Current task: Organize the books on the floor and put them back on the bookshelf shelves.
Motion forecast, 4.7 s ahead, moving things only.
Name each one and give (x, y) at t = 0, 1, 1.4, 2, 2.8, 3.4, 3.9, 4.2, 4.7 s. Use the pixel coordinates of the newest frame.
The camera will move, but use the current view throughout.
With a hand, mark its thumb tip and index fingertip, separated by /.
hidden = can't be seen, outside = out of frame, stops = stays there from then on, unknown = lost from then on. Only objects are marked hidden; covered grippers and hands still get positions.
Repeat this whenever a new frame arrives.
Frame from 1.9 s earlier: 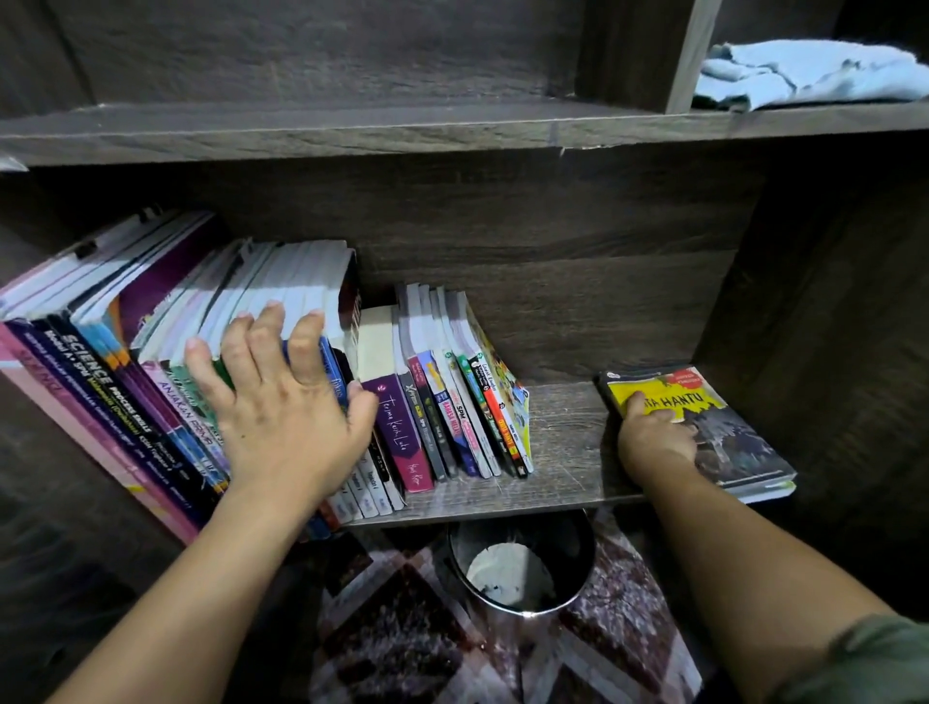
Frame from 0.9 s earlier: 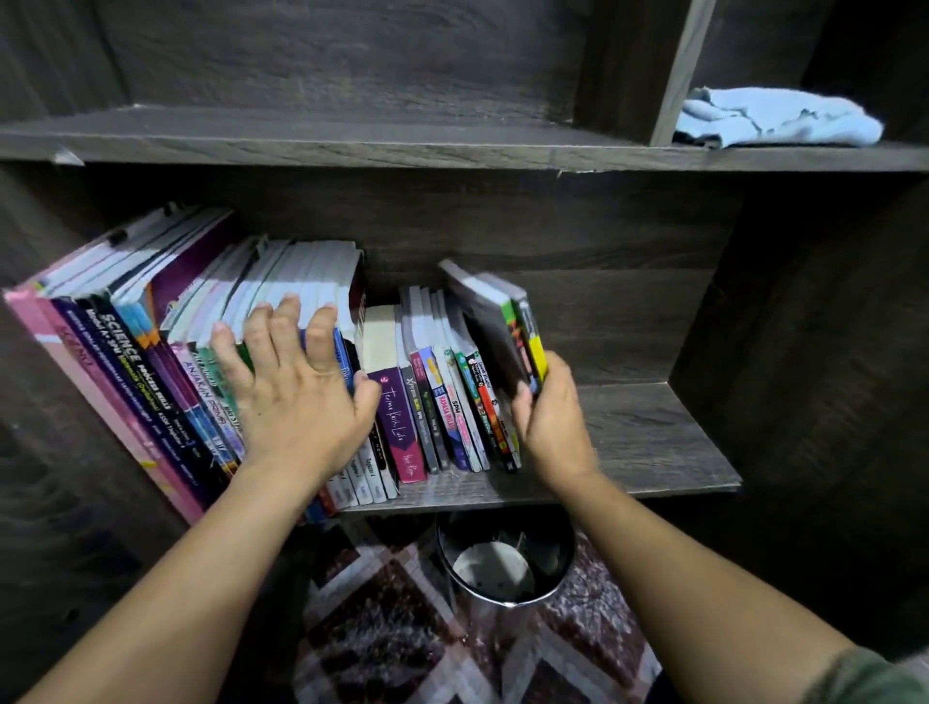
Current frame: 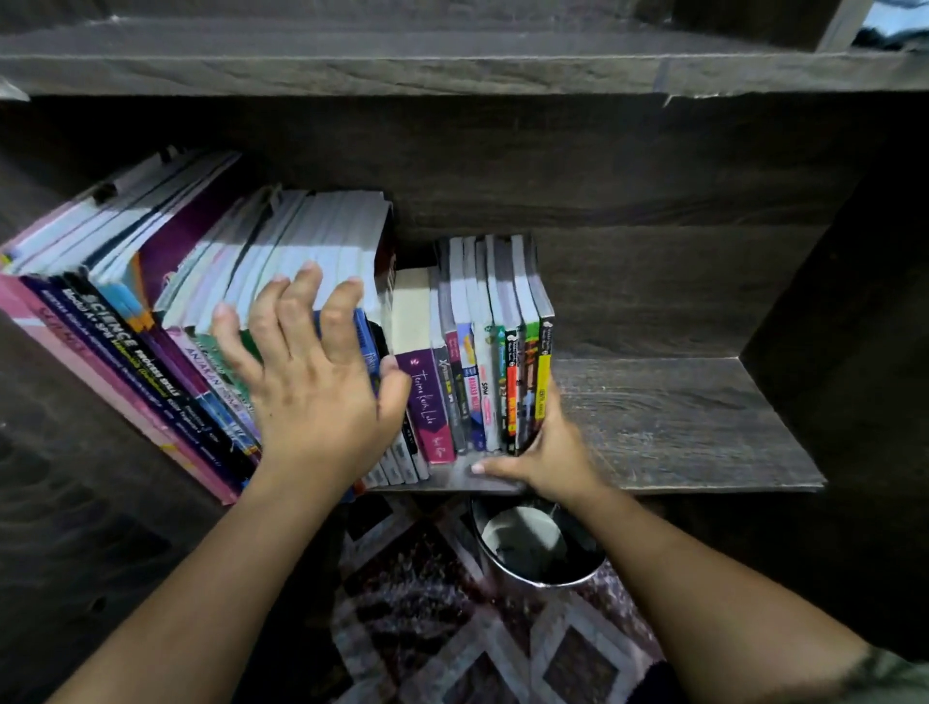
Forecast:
thin teal-spined comic book: (501, 370) (501, 370) (501, 370) (501, 370) (512, 351) (458, 473) (393, 500) (396, 489) (397, 491)
thick purple paperback: (422, 385) (422, 385) (422, 385) (422, 385) (422, 385) (422, 385) (422, 385) (422, 385) (420, 365)
left hand: (383, 359)/(338, 286) (386, 354)/(339, 285) (387, 356)/(341, 287) (502, 390)/(501, 311) (517, 364)/(519, 340) (462, 433)/(456, 291) (372, 513)/(387, 365) (378, 513)/(392, 362) (381, 512)/(393, 363)
right hand: (470, 472)/(534, 365) (515, 418)/(520, 293) (535, 405)/(533, 289) (552, 401)/(553, 293) (580, 392)/(545, 306) (485, 379)/(467, 281) (409, 370)/(420, 323) (410, 371)/(435, 320) (410, 356)/(410, 313)

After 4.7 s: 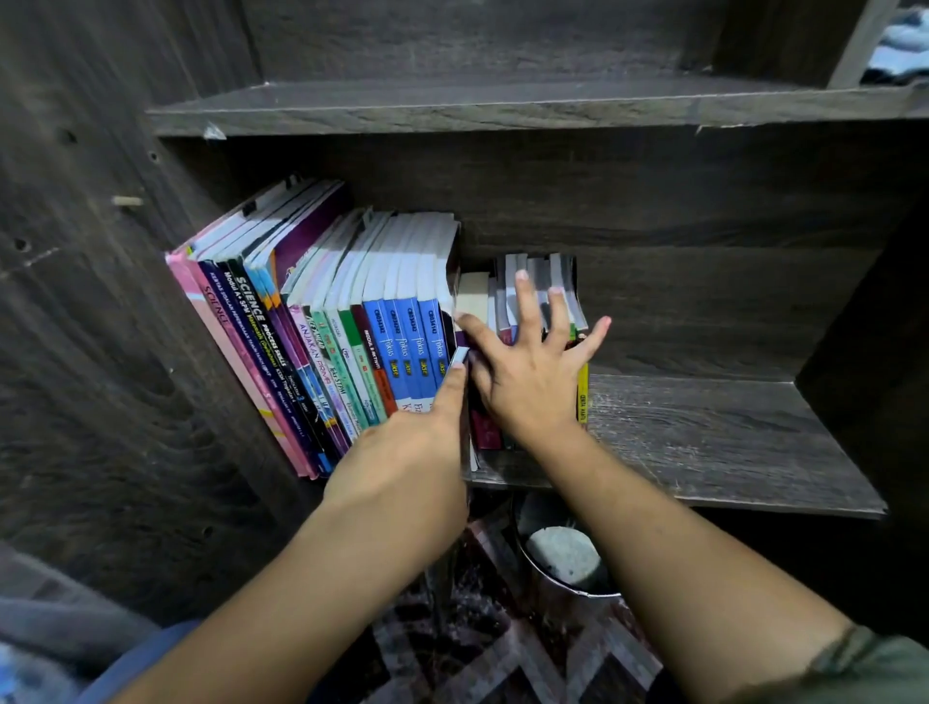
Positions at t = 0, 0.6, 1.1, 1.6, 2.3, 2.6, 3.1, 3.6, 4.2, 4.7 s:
yellow and grey Hantu comic book: (582, 386) (612, 378) (626, 314) (601, 368) (591, 375) (591, 375) (591, 375) hidden hidden hidden
thin teal-spined comic book: (459, 443) (479, 449) (469, 364) (463, 329) (461, 342) stops
pair of white and blue paperbacks: hidden hidden hidden (545, 369) (538, 340) (534, 336) (533, 342) (524, 381) (439, 438) (452, 437)
thick purple paperback: (478, 356) (502, 362) (510, 356) (500, 364) (492, 309) (492, 309) (492, 309) (492, 309) (477, 326) (507, 355)
left hand: (441, 468)/(459, 345) (469, 440)/(469, 316) (492, 408)/(464, 306) (442, 429)/(440, 333) (544, 388)/(538, 297) (562, 394)/(538, 370) (555, 397)/(513, 301) (530, 406)/(532, 290) (439, 455)/(455, 343) (465, 438)/(470, 325)
right hand: (469, 351)/(471, 314) (491, 363)/(519, 318) (520, 369)/(534, 313) (565, 412)/(583, 377) (576, 406)/(574, 374) (586, 417)/(577, 377) (567, 418)/(565, 374) (559, 378)/(590, 282) (481, 367)/(479, 321) (505, 361)/(529, 326)

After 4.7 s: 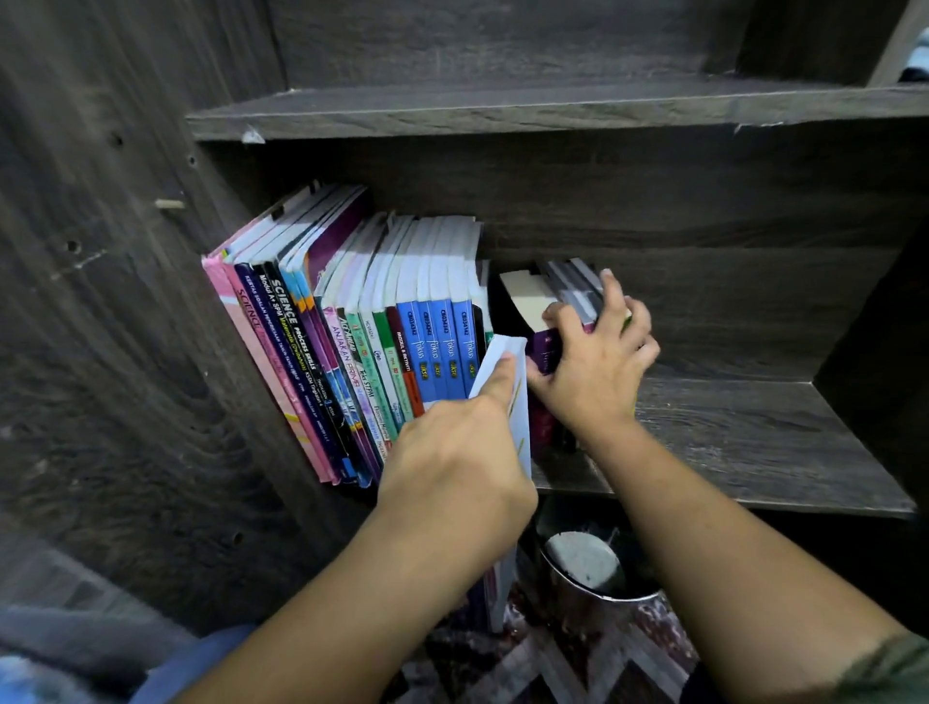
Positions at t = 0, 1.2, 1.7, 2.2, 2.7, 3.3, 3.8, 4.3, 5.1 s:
yellow and grey Hantu comic book: hidden (647, 363) (614, 368) (619, 369) (619, 369) hidden hidden hidden (684, 320)
green-spined comic book: hidden (637, 361) (605, 361) (637, 352) (648, 322) (552, 443) (536, 415) (574, 351) (579, 321)
pair of white and blue paperbacks: (505, 435) (534, 379) (524, 342) (552, 303) stops
thin grey and pink paperback: hidden (597, 368) (570, 368) (575, 355) (579, 342) hidden hidden hidden (654, 348)
red and black comic book: hidden (612, 375) (580, 373) hidden hidden hidden hidden hidden (670, 350)
thick purple paperback: (539, 356) (549, 363) (535, 355) (535, 355) (535, 355) (532, 305) (545, 319) (589, 346) (607, 342)
thin dark grey paperback: hidden (582, 375) (559, 371) (561, 360) (563, 349) hidden hidden hidden (628, 343)
left hand: (504, 438)/(506, 325) (504, 436)/(501, 332) (488, 433)/(494, 318) (594, 403)/(596, 311) (598, 420)/(606, 306) (502, 448)/(518, 338) (507, 438)/(518, 331) (543, 406)/(538, 301) (519, 407)/(528, 288)
right hand: (530, 363)/(554, 327) (585, 408)/(622, 370) (606, 431)/(602, 364) (630, 403)/(604, 374) (631, 387)/(613, 356) (539, 362)/(525, 312) (534, 344)/(547, 331) (581, 360)/(614, 322) (604, 360)/(698, 302)

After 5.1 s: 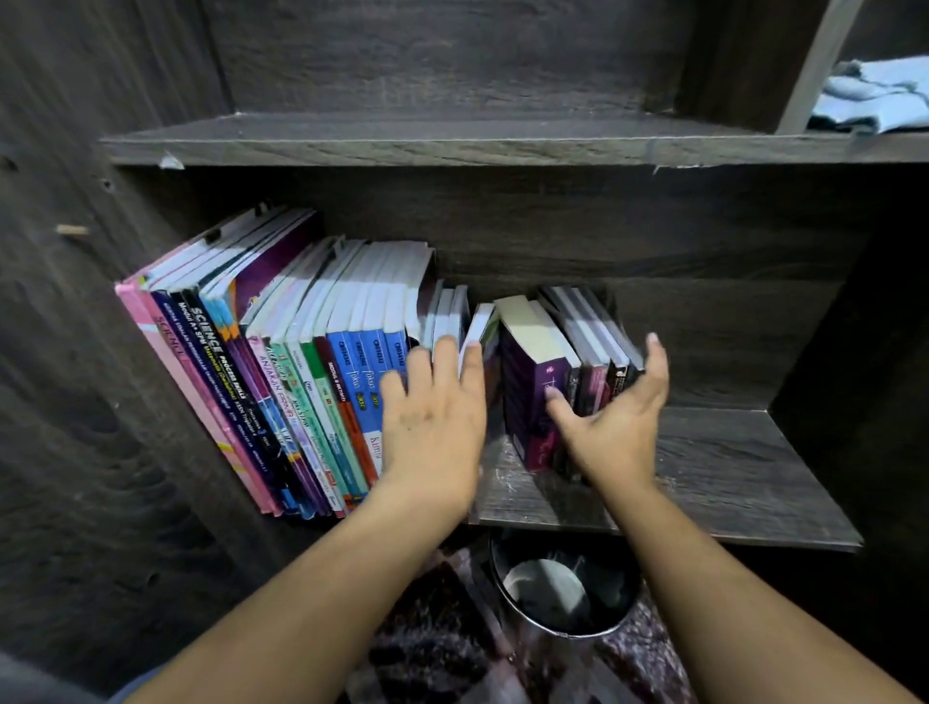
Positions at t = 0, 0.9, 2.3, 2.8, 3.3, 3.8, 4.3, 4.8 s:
yellow and grey Hantu comic book: (627, 351) (559, 396) (559, 406) (559, 406) (559, 406) hidden hidden hidden
thin grey and pink paperback: (594, 380) (522, 396) (529, 343) (523, 374) (516, 357) (476, 485) (481, 440) (514, 391)
red and black comic book: (613, 382) (540, 399) (541, 402) (541, 402) (541, 402) hidden hidden hidden
thick purple paperback: (536, 377) (500, 387) (517, 337) (517, 337) (517, 337) (493, 329) (506, 367) (544, 376)
thin dark grey paperback: (570, 375) (511, 401) hidden hidden hidden hidden hidden hidden
left hand: (461, 438)/(467, 318) (464, 439)/(465, 342) (545, 412)/(531, 370) (531, 379)/(516, 373) (514, 419)/(508, 307) (473, 443)/(486, 341) (475, 442)/(493, 359) (511, 438)/(509, 339)
right hand: (551, 390)/(642, 334) (527, 422)/(557, 375) (576, 423)/(555, 389) (571, 425)/(555, 388) (565, 416)/(554, 378) (487, 404)/(480, 349) (493, 387)/(513, 355) (533, 380)/(569, 337)

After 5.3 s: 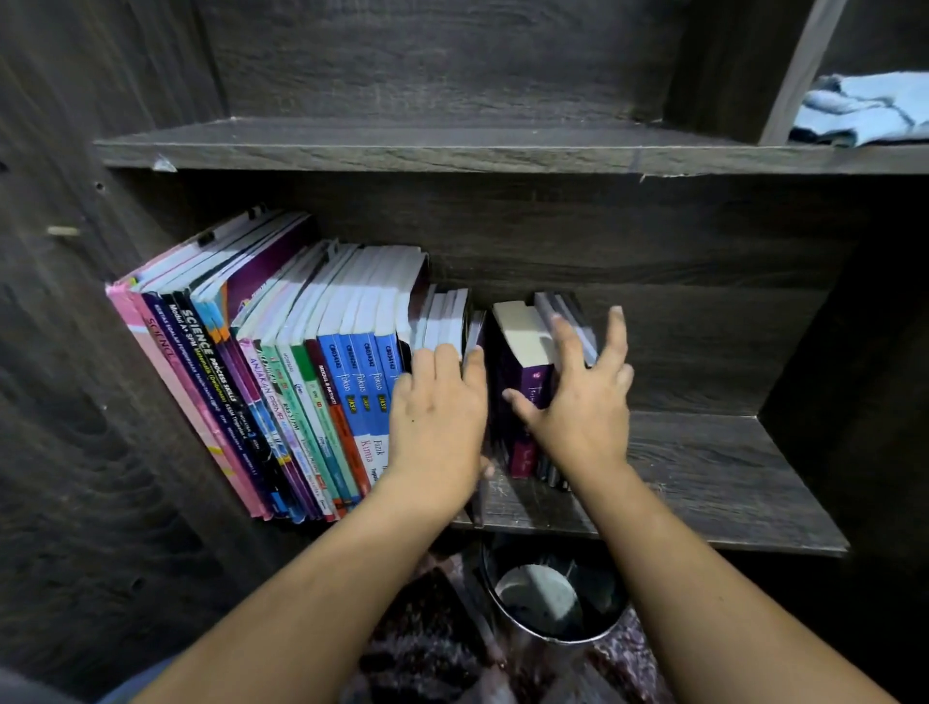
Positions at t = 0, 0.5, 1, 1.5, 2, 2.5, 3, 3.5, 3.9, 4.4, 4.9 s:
yellow and grey Hantu comic book: hidden (548, 396) (554, 400) (554, 400) hidden hidden hidden (572, 369) (547, 404) (564, 370) (560, 391)
thin grey and pink paperback: (478, 392) (467, 374) stops
red and black comic book: hidden (530, 402) (539, 385) (529, 361) (481, 462) (459, 485) (494, 421) (488, 416) (484, 396) (483, 390) (481, 382)
thick purple paperback: (523, 377) (491, 389) (494, 330) (494, 330) (494, 330) (492, 347) (539, 380) (526, 383) (509, 350) stops
thin dark grey paperback: hidden (509, 404) hidden hidden hidden hidden hidden (539, 370) (537, 408) stops
thin white-spined paperbacks: hidden (530, 347) hidden hidden hidden hidden (572, 326) (556, 365) (541, 332) stops
left hand: (495, 439)/(474, 325) (455, 458)/(448, 351) (540, 421)/(526, 383) (526, 436)/(527, 328) (478, 439)/(478, 322) (455, 454)/(456, 339) (482, 406)/(473, 300) (481, 453)/(476, 335) (483, 431)/(467, 342) (559, 411)/(543, 393) (536, 424)/(546, 330)
right hand: (511, 391)/(558, 317) (534, 448)/(544, 391) (582, 427)/(554, 407) (560, 383)/(551, 350) (500, 357)/(481, 332) (480, 379)/(491, 354) (538, 379)/(554, 347) (519, 383)/(599, 343) (577, 434)/(558, 401) (599, 426)/(584, 413) (562, 471)/(573, 437)

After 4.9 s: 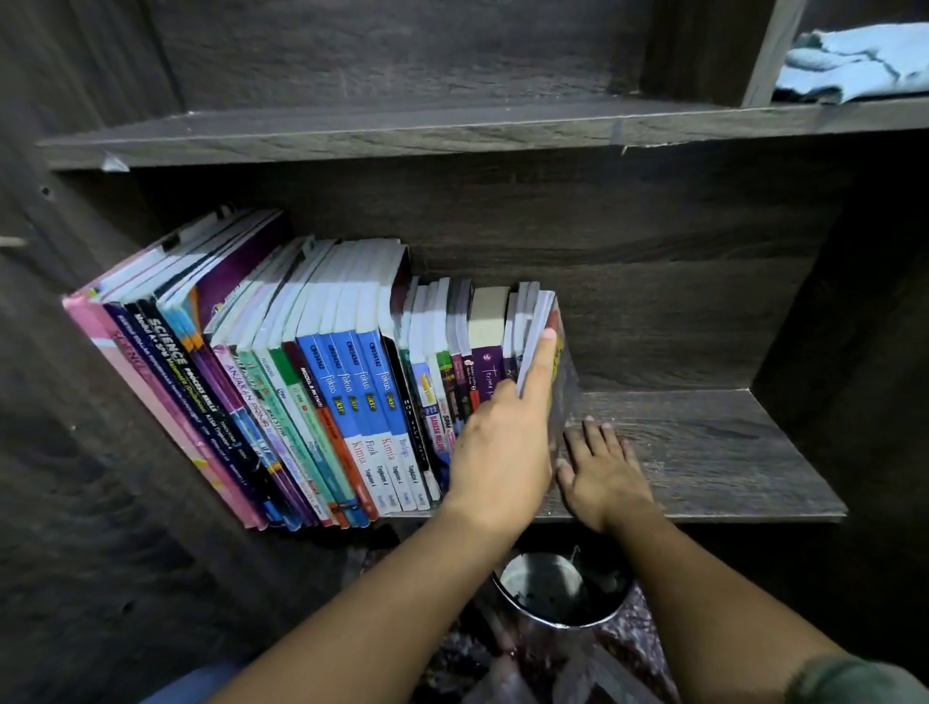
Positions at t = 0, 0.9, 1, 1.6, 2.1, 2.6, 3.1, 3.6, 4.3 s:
yellow and grey Hantu comic book: (553, 377) (462, 506) (458, 506) (498, 484) (485, 395) (486, 404) hidden hidden (487, 398)
thick purple paperback: (488, 356) (474, 354) (474, 353) (532, 372) (529, 373) (524, 332) stops
thin white-spined paperbacks: (525, 322) (525, 322) (525, 322) (575, 339) (555, 341) (546, 382) (546, 379) (546, 360) (546, 343)
left hand: (530, 413)/(534, 315) (441, 465)/(461, 350) (439, 468)/(460, 350) (479, 450)/(491, 333) (499, 444)/(480, 316) (487, 425)/(462, 339) (511, 419)/(501, 339) (559, 371)/(542, 358) (560, 374)/(556, 334)
right hand: (560, 457)/(569, 423) (482, 373)/(460, 323) (484, 375)/(466, 323) (527, 371)/(548, 328) (508, 380)/(551, 308) (553, 434)/(540, 393) (586, 453)/(585, 418) (573, 457)/(582, 422) (574, 456)/(586, 421)

